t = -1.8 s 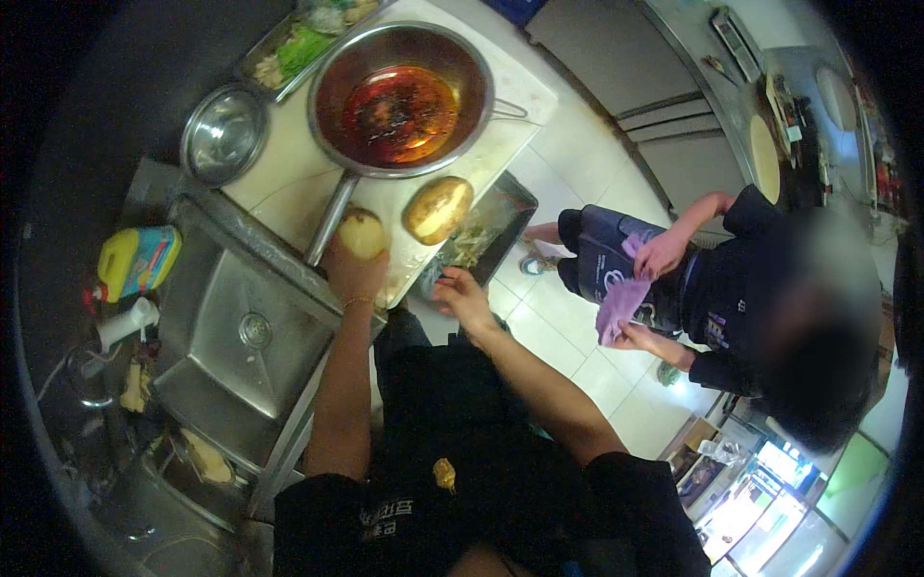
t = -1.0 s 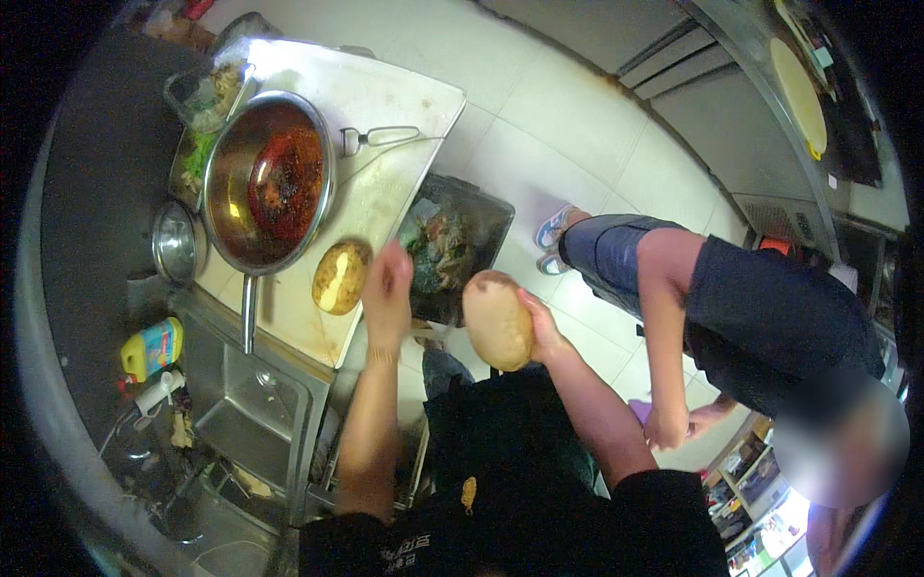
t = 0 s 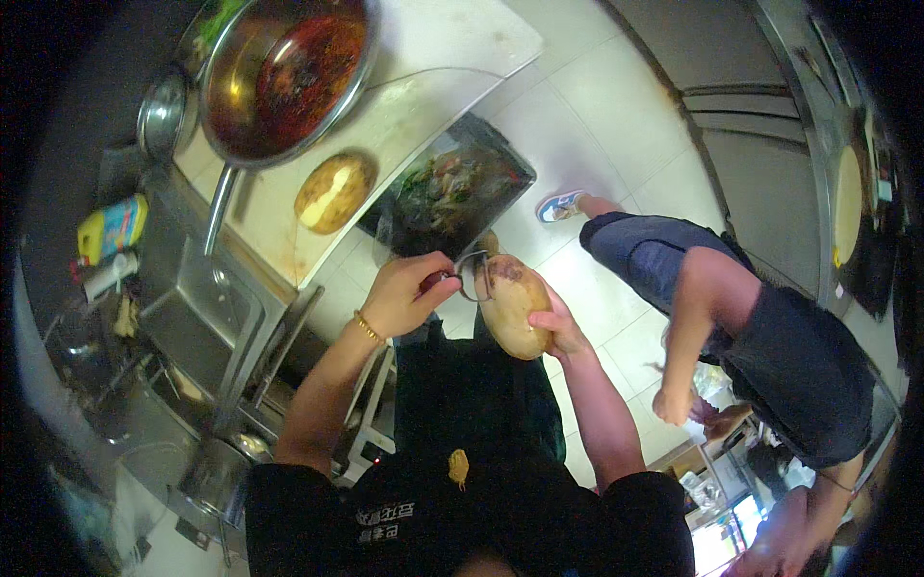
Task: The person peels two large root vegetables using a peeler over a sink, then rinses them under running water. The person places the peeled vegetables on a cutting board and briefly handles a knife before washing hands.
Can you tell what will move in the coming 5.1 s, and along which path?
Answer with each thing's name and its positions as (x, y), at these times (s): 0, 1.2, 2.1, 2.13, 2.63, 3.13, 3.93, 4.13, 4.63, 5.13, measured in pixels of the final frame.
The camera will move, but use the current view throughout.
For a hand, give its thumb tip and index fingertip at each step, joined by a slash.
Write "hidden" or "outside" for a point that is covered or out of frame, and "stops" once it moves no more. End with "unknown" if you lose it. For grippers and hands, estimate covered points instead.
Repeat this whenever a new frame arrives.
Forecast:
large mostly peeled potato: (515, 306) (508, 281) (475, 262) (476, 265) (489, 263) (496, 256) (492, 249) (491, 248) (498, 256) (486, 255)
metal vegetable peeler: (456, 277) (440, 240) (450, 215) (453, 214) (478, 223) (453, 195) (463, 193) (460, 183) (449, 200) (451, 180)
left hand: (454, 286)/(448, 275) (445, 242)/(446, 256) (440, 232)/(434, 236) (445, 233)/(439, 237) (456, 233)/(452, 233) (448, 217)/(441, 216) (448, 212)/(442, 212) (450, 212)/(441, 212) (437, 213)/(432, 215) (459, 218)/(450, 217)
right hand: (528, 314)/(510, 266) (524, 282)/(503, 258) (468, 284)/(469, 237) (470, 287)/(470, 241) (490, 289)/(483, 245) (498, 271)/(485, 236) (503, 252)/(479, 240) (510, 246)/(476, 241) (516, 244)/(483, 244) (495, 229)/(472, 238)

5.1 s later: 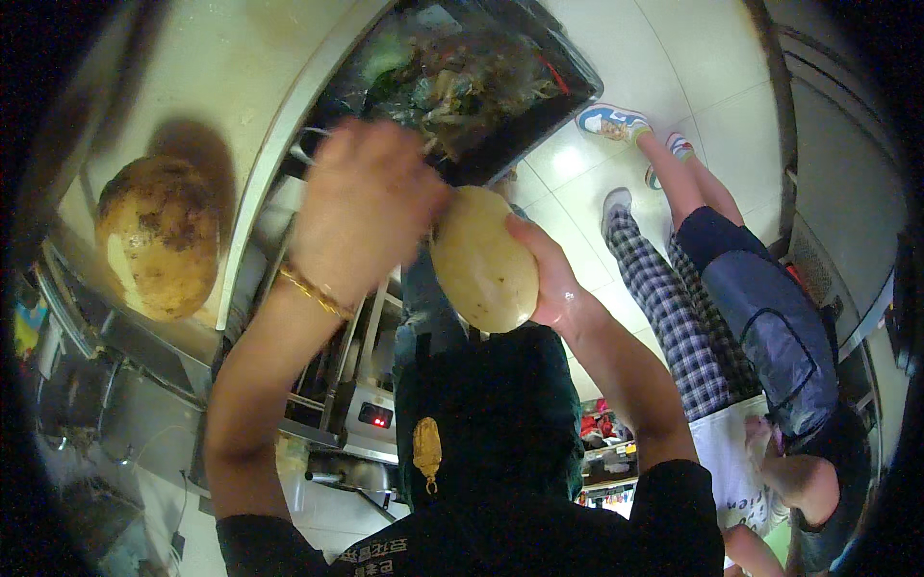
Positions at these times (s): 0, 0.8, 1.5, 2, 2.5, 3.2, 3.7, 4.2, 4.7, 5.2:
large mostly peeled potato: (485, 260) (484, 260) (485, 262) (492, 265) (474, 264) (500, 287) (460, 284) (485, 293) (486, 314) (482, 298)
metal vegetable peeler: (378, 180) (398, 216) (413, 244) (396, 238) (421, 254) (411, 219) (422, 241) (423, 281) (388, 245) (425, 275)
left hand: (429, 208)/(410, 208) (451, 238)/(440, 232) (408, 242)/(399, 238) (384, 219)/(390, 242) (415, 240)/(409, 241) (406, 211)/(427, 230) (396, 232)/(428, 237) (414, 243)/(423, 264) (403, 248)/(393, 251) (408, 263)/(397, 258)
right hand: (505, 215)/(461, 220) (502, 214)/(463, 214) (511, 222)/(466, 219) (520, 232)/(471, 231) (487, 283)/(470, 213) (533, 257)/(474, 256) (488, 268)/(463, 227) (465, 333)/(487, 234) (485, 358)/(474, 256) (473, 350)/(473, 251)

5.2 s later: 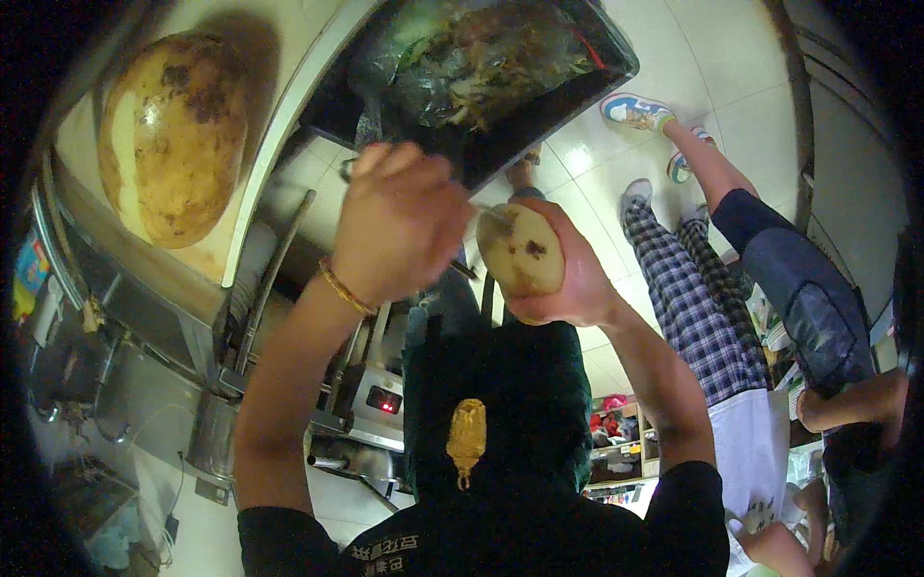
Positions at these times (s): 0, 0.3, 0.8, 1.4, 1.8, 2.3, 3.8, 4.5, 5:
large mostly peeled potato: (521, 257) (527, 272) (527, 255) (537, 268) (518, 271) (513, 282) (496, 189) (508, 270) (531, 258)
metal vegetable peeler: (462, 228) (416, 184) (456, 191) (410, 157) (396, 139) (425, 194) (432, 192) (477, 229) (434, 206)
left hand: (444, 214)/(433, 208) (420, 172)/(411, 169) (440, 183)/(435, 181) (458, 180)/(450, 180) (452, 190)/(429, 185) (445, 187)/(435, 186) (412, 175)/(454, 173) (467, 234)/(468, 224) (443, 206)/(443, 199)
right hand: (511, 313)/(512, 208) (519, 329)/(512, 215) (527, 319)/(514, 208) (546, 335)/(521, 209) (518, 329)/(509, 227) (517, 335)/(509, 242) (517, 222)/(503, 107) (518, 228)/(484, 198) (563, 223)/(497, 224)

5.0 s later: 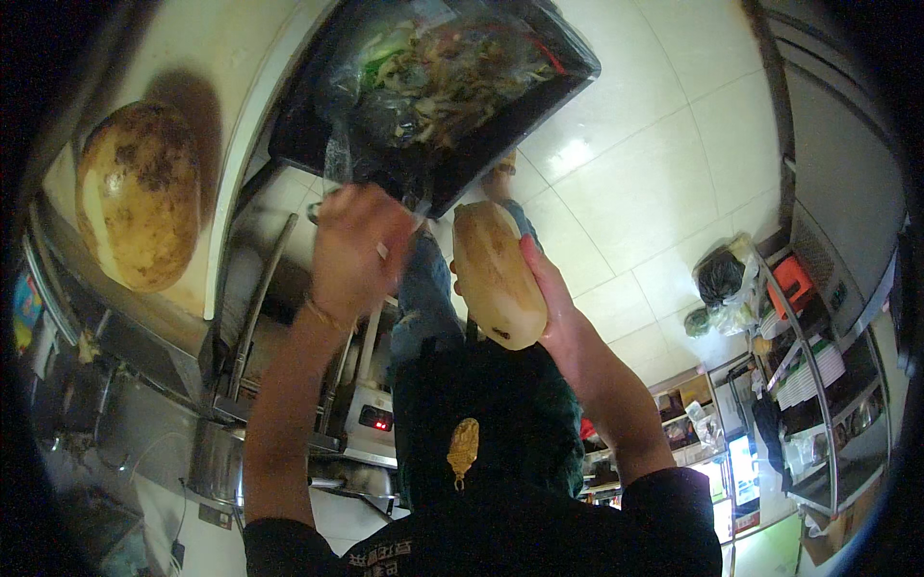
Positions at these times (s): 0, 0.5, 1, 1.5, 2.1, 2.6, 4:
large mostly peeled potato: (500, 274) (490, 279) (480, 304) (485, 322) (468, 301) (510, 299) (488, 287)
metal vegetable peeler: (397, 231) (389, 227) (351, 231) (462, 306) (427, 260) (489, 304) (465, 278)
left hand: (405, 230)/(405, 223) (385, 231)/(380, 225) (342, 211)/(340, 209) (470, 295)/(460, 291) (406, 236)/(403, 227) (477, 285)/(478, 278) (434, 240)/(430, 237)
right hand: (528, 236)/(464, 242) (508, 238)/(470, 231) (495, 258)/(457, 240) (472, 248)/(445, 240) (487, 303)/(437, 241) (496, 235)/(470, 215) (480, 352)/(474, 235)

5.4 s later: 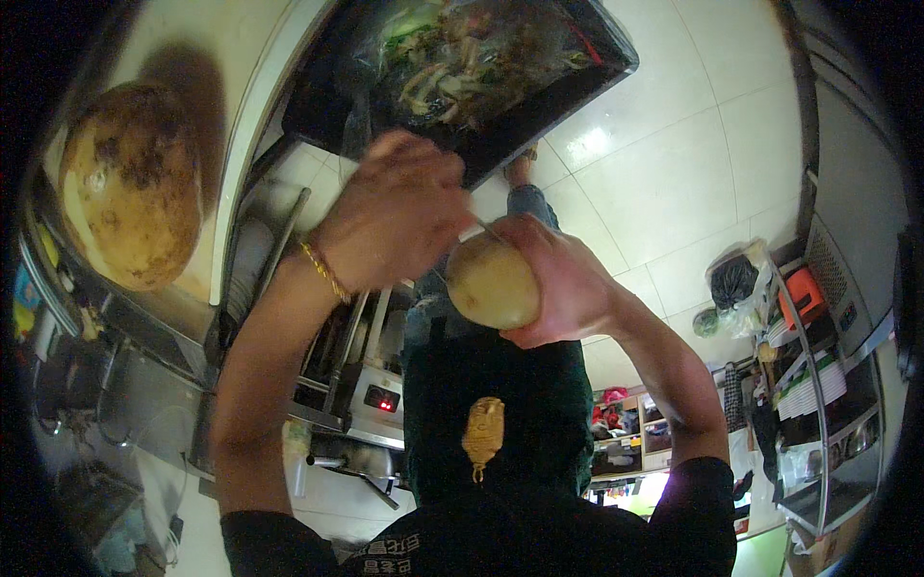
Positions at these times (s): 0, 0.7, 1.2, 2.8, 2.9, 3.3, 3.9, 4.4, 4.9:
large mostly peeled potato: (494, 280) (502, 276) (502, 283) (514, 268) (509, 274) (476, 306) (143, 428) (168, 258) (114, 312)
large brown-skinned potato: (131, 185) (131, 185) (131, 185) (131, 185) (131, 185) (131, 185) (131, 185) (131, 185) (152, 213)
metal vegetable peeler: (462, 238) (479, 277) (478, 271) (404, 225) (401, 228) (376, 270) (200, 426) (177, 394) (263, 394)
left hand: (441, 224)/(428, 219) (459, 255)/(448, 247) (464, 246)/(447, 237) (388, 198)/(426, 240) (384, 205)/(424, 245) (378, 257)/(412, 264) (184, 417)/(195, 424) (166, 391)/(172, 395) (239, 377)/(254, 390)
right hand: (508, 332)/(492, 230) (506, 334)/(501, 229) (510, 327)/(507, 205) (581, 247)/(492, 203) (580, 233)/(484, 203) (515, 289)/(491, 219) (168, 448)/(120, 382) (187, 290)/(183, 271) (204, 254)/(92, 232)

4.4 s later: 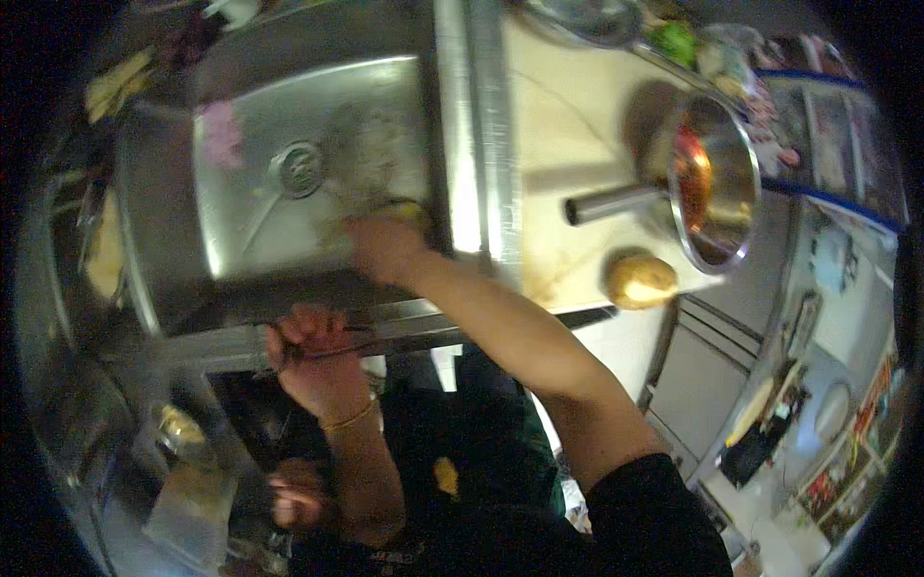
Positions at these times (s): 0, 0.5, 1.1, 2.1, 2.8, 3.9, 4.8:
large mostly peeled potato: (397, 219) (445, 207) hidden hidden hidden hidden hidden
large brown-skinned potato: (641, 280) (622, 275) (616, 380) (638, 387) (629, 368) (625, 362) (629, 388)
metal vegetable peeler: (325, 348) (534, 382) (620, 383) (649, 382) (607, 345) (642, 384) (576, 343)
left hand: (266, 329)/(294, 342) (509, 366)/(532, 377) (621, 382)/(619, 378) (648, 385)/(650, 379) (605, 341)/(602, 348) (639, 382)/(637, 380) (578, 335)/(576, 329)
right hand: (361, 258)/(354, 236) (627, 306)/(636, 257) (636, 356)/(603, 364) (647, 359)/(623, 362) (649, 349)/(623, 348) (644, 347)/(617, 345) (647, 369)/(616, 366)

